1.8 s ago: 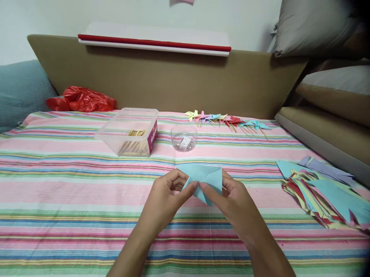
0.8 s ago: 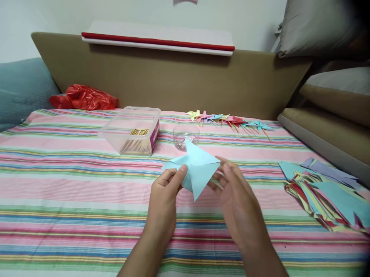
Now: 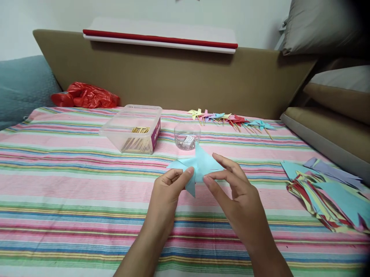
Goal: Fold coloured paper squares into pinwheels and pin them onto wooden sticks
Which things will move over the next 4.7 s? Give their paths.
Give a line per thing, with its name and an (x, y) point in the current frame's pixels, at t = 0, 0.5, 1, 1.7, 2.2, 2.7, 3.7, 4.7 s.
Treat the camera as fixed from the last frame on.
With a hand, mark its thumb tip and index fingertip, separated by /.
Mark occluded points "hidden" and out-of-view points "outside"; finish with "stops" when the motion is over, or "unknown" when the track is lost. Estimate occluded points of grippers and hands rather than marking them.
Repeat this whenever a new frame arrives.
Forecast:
light blue paper pinwheel: (197, 167) (200, 168) (202, 168) (209, 184) (213, 188) (218, 169) (200, 170) (193, 165)
left hand: (194, 167)/(192, 184) (198, 170)/(195, 186) (201, 172)/(199, 186) (205, 180)/(197, 196) (206, 185)/(201, 197) (200, 168)/(204, 167) (198, 166)/(199, 177) (193, 165)/(189, 178)
right hand: (207, 179)/(204, 181) (204, 175)/(207, 183) (204, 175)/(209, 182) (216, 177)/(207, 173) (208, 184)/(207, 191) (215, 174)/(215, 174) (213, 166)/(204, 170) (205, 181)/(202, 183)

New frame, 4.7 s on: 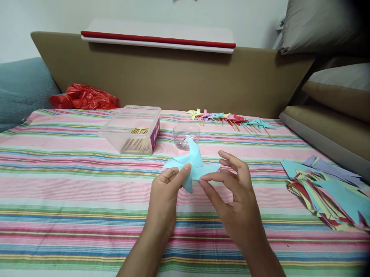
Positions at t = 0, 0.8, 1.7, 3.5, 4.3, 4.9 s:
light blue paper pinwheel: (193, 165) (198, 167) (197, 166) (193, 186) (180, 170) (191, 167)
left hand: (192, 165)/(189, 178) (201, 169)/(198, 183) (198, 169)/(194, 182) (180, 195)/(188, 197) (179, 172)/(164, 186) (192, 168)/(186, 178)
right hand: (204, 182)/(202, 183) (207, 174)/(208, 180) (204, 175)/(206, 179) unknown

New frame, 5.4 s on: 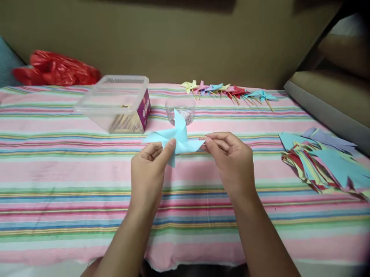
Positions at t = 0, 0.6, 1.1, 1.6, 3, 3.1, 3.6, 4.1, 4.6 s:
light blue paper pinwheel: (176, 139) (176, 140) (174, 142) (175, 142) (179, 142) (179, 142) (184, 141) (185, 142) (187, 145)
metal thumbtack: (203, 141) (181, 149) (179, 152) (179, 153) (182, 152) (182, 152) (186, 147) (186, 148) (187, 150)
left hand: (177, 140)/(176, 151) (179, 143)/(178, 152) (176, 143)/(177, 152) (179, 145)/(177, 152) (181, 148)/(181, 156) (182, 148)/(182, 155) (187, 150)/(187, 149) (185, 151)/(185, 154) (184, 155)/(183, 164)
right hand: (207, 137)/(207, 137) (185, 150)/(181, 152) (184, 152)/(181, 154) (186, 153)/(182, 156) (185, 149)/(183, 155) (185, 149)/(183, 154) (189, 145)/(197, 143) (188, 147)/(184, 141) (190, 151)/(186, 148)

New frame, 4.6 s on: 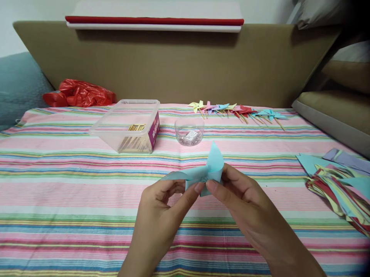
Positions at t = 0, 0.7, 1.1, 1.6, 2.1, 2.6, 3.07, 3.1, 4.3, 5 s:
light blue paper pinwheel: (203, 173) (203, 175) (203, 175) (202, 175) (201, 175) (201, 175) (202, 175) (202, 176) (204, 182) (217, 162)
left hand: (200, 185)/(199, 195) (197, 182)/(191, 191) (196, 181)/(192, 191) (196, 182)/(188, 195) (195, 181)/(187, 195) (195, 180)/(189, 192) (197, 181)/(194, 181) (197, 181)/(195, 182) (199, 187)/(207, 184) (92, 128)/(116, 145)
right hand: (208, 182)/(204, 178) (205, 180)/(202, 176) (205, 181)/(202, 176) (206, 180)/(203, 177) (204, 178)/(203, 177) (205, 178)/(203, 176) (205, 178)/(204, 178) (205, 179)/(204, 178) (210, 181)/(209, 183) (221, 166)/(213, 164)

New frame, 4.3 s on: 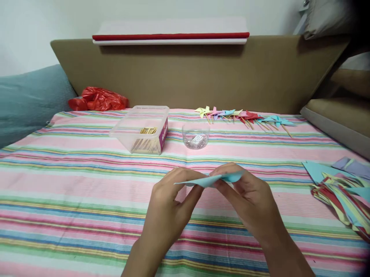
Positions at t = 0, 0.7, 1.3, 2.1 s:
light blue paper pinwheel: (208, 180) (220, 163) (210, 170) (246, 165)
left hand: (204, 184)/(211, 181) (124, 131)/(137, 145) (152, 127)/(149, 125) (184, 140)/(184, 154)
right hand: (214, 179)/(213, 181) (224, 166)/(217, 165) (213, 168)/(208, 174) (251, 164)/(237, 162)

